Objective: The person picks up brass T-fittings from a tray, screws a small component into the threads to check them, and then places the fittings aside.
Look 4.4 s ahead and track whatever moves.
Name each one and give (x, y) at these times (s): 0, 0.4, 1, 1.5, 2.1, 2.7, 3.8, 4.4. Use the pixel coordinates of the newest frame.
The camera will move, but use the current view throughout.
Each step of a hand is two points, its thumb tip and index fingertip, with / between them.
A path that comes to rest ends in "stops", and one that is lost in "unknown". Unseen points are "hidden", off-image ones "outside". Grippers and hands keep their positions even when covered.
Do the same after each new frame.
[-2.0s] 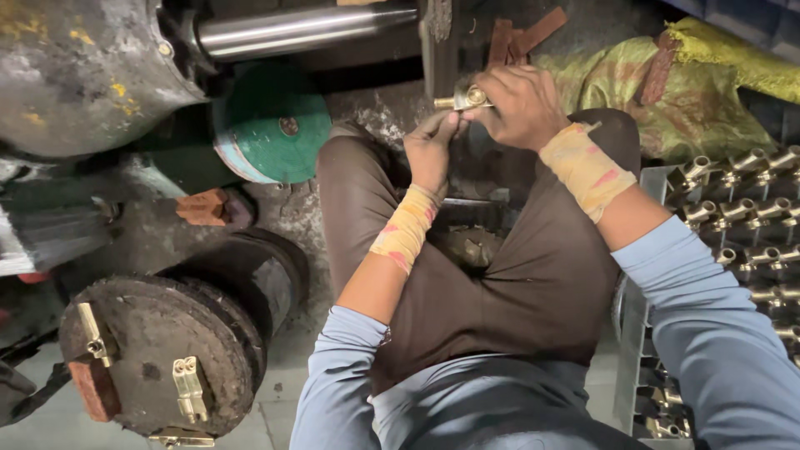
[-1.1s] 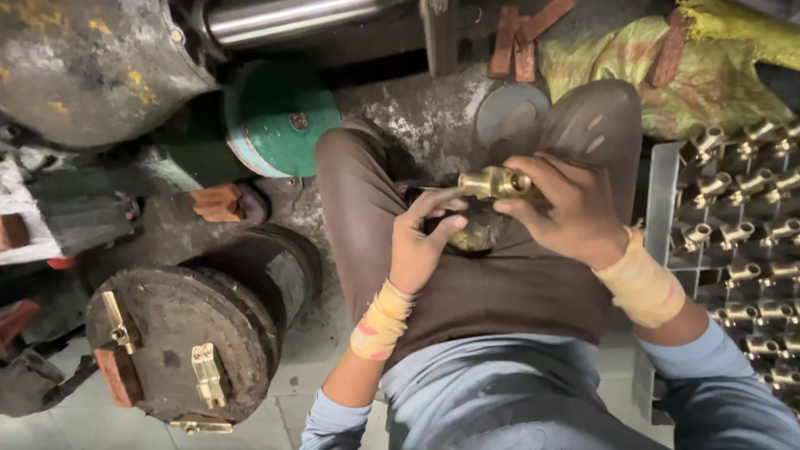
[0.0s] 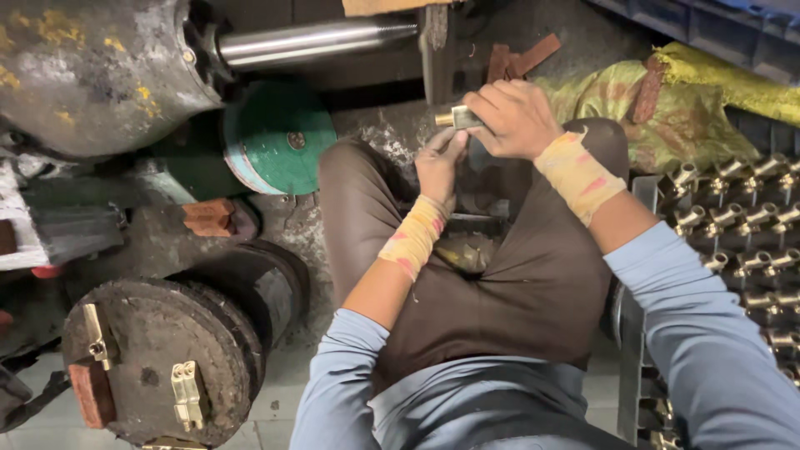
brass T-fitting: (462, 117) (460, 121) (465, 127) (593, 222) (753, 306) (673, 297) stops
brass T-fitting: hidden hidden hidden hidden hidden hidden (497, 178) (466, 118)
left hand: (465, 133)/(467, 126) (458, 144)/(458, 136) (455, 147)/(455, 138) (468, 196)/(468, 191) (464, 184)/(466, 180) (460, 185)/(462, 183) (486, 190)/(483, 180) (465, 136)/(468, 132)
right hand: (469, 131)/(469, 98) (465, 132)/(474, 111) (457, 119)/(460, 141) (599, 231)/(580, 209) (742, 304)/(784, 303) (704, 308)/(728, 315) (518, 180)/(518, 150) (471, 125)/(480, 101)

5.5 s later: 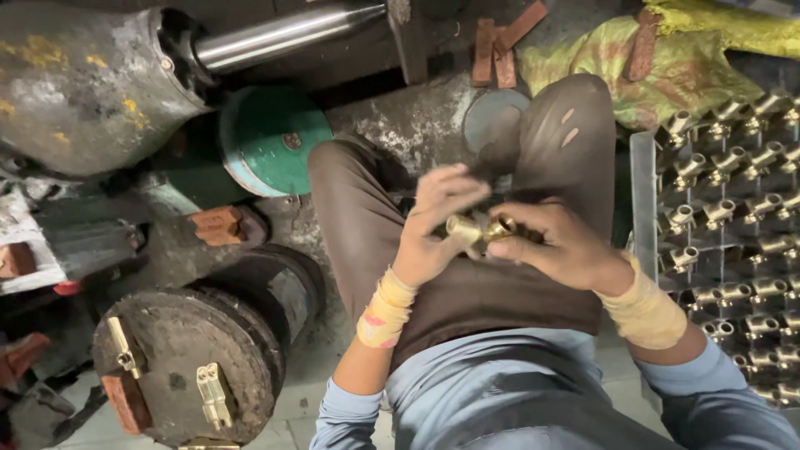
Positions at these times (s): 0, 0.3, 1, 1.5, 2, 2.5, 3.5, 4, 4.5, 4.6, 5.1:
brass T-fitting: (481, 230) (476, 212) (428, 105) (432, 111) (430, 129) (659, 202) (706, 240) stops
brass T-fitting: hidden hidden hidden hidden hidden hidden hidden (784, 193) (454, 108) (438, 93) (434, 91)
left hand: (473, 234)/(477, 196) (481, 230)/(477, 200) (435, 122)/(437, 116) (439, 127)/(439, 129) (436, 137)/(440, 148) (438, 157)/(444, 164) (416, 153)/(425, 160) (475, 177)/(481, 177) (456, 127)/(455, 111) (446, 110)/(447, 97) (436, 113)/(439, 112)
right hand: (488, 245)/(482, 222) (493, 229)/(501, 190) (438, 116)/(431, 87) (435, 113)/(449, 114) (433, 121)/(435, 141) (698, 208)/(676, 175) (739, 260)/(767, 259) (784, 199)/(760, 183) (470, 114)/(462, 83) (456, 98)/(445, 66) (440, 102)/(443, 76)

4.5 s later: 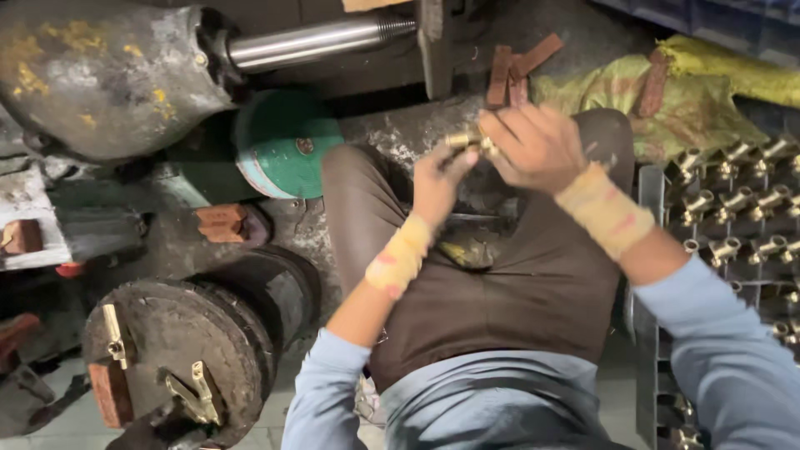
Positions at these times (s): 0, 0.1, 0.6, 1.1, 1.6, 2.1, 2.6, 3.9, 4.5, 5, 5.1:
brass T-fitting: (472, 141) (458, 127) (454, 127) (462, 134) (489, 190) (478, 185) (446, 120) (610, 230) (743, 279) (737, 290) hidden
left hand: (472, 159)/(472, 145) (463, 143)/(465, 131) (453, 145)/(456, 144) (451, 149)/(455, 150) (471, 205)/(473, 167) (485, 199)/(474, 174) (452, 133)/(451, 131) (540, 210)/(543, 198) (508, 164)/(512, 160) (449, 173)/(451, 171) (455, 173)/(458, 171)
right hand: (488, 147)/(483, 119) (475, 132)/(467, 104) (459, 136)/(463, 112) (458, 139)/(478, 139) (490, 213)/(495, 180) (492, 175)/(496, 141) (456, 128)/(455, 102) (638, 236)/(624, 203) (736, 283)/(763, 273) (745, 285)/(778, 288) (749, 281)/(784, 279)

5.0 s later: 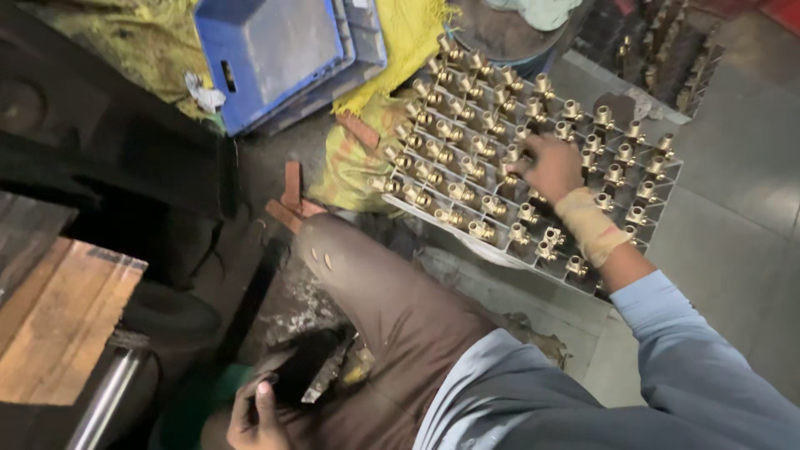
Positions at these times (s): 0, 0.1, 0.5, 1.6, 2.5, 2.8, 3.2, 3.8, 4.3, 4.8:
brass T-fitting: (510, 172) hidden hidden (509, 152) stops
brass T-fitting: hidden hidden hidden (400, 228) (244, 341) (237, 338) (251, 335) (254, 350) (262, 392) (212, 334)
left hand: (264, 384)/(268, 376) (268, 377)/(271, 368) (283, 353)/(290, 343) (297, 343)/(294, 327) (268, 337)/(261, 328) (257, 334)/(257, 327) (261, 342)/(268, 338) (269, 368)/(261, 361) (276, 396)/(246, 395) (235, 327)/(238, 321)
right hand: (504, 172)/(520, 148) (500, 172)/(511, 146) (498, 167)/(503, 145) (403, 251)/(394, 248) (242, 347)/(217, 345) (234, 344)/(216, 339) (251, 347)/(250, 321) (264, 367)/(264, 343) (270, 400)/(228, 382) (218, 339)/(187, 335)

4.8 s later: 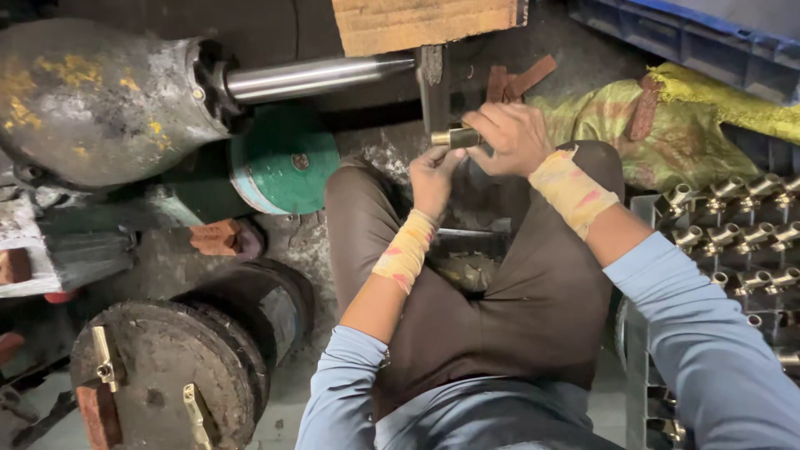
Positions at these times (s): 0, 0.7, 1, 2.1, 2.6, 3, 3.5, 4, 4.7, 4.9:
brass T-fitting: (458, 138) (469, 160) (512, 208) outside stops
brass T-fitting: hidden hidden hidden hidden outside (537, 179) (465, 128) (485, 130) (506, 200) (496, 173)
left hand: (463, 153)/(465, 151) (462, 169)/(463, 180) (489, 217)/(484, 207) (509, 189)/(505, 190) (515, 190)/(514, 192) (512, 200)/(516, 184) (461, 144)/(466, 140) (468, 146)/(473, 148) (496, 211)/(501, 178) (501, 188)/(489, 166)
right hand: (468, 149)/(469, 121) (461, 156)/(461, 167) (530, 203)/(504, 194) outside outside (551, 193)/(566, 161) (471, 134)/(476, 112) (475, 138)/(488, 139) (508, 223)/(501, 186) (500, 184)/(518, 148)

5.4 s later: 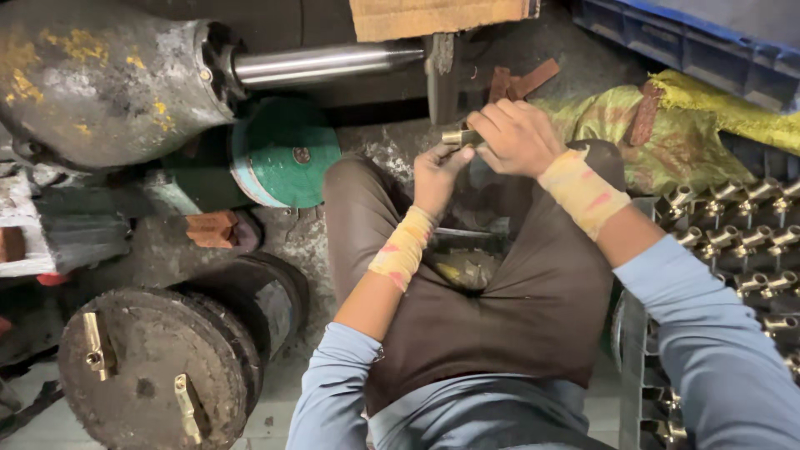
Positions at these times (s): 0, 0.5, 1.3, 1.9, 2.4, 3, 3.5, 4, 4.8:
brass T-fitting: (462, 136) (456, 144) (550, 179) outside outside outside hidden hidden hidden
brass T-fitting: hidden hidden hidden hidden hidden outside (575, 177) (450, 125) (459, 135)
left hand: (470, 151)/(471, 143) (459, 160)/(456, 163) (475, 189)/(468, 197) (462, 176)/(463, 181) (422, 169)/(422, 175) (460, 179)/(458, 188) (486, 201)/(487, 186) (451, 141)/(454, 138) (444, 157)/(449, 159)
right hand: (478, 148)/(472, 120) (461, 153)/(471, 141) (545, 192)/(539, 166) outside (791, 315)/outside outside (575, 194)/(572, 173) (460, 132)/(461, 107) (451, 149)/(463, 144)

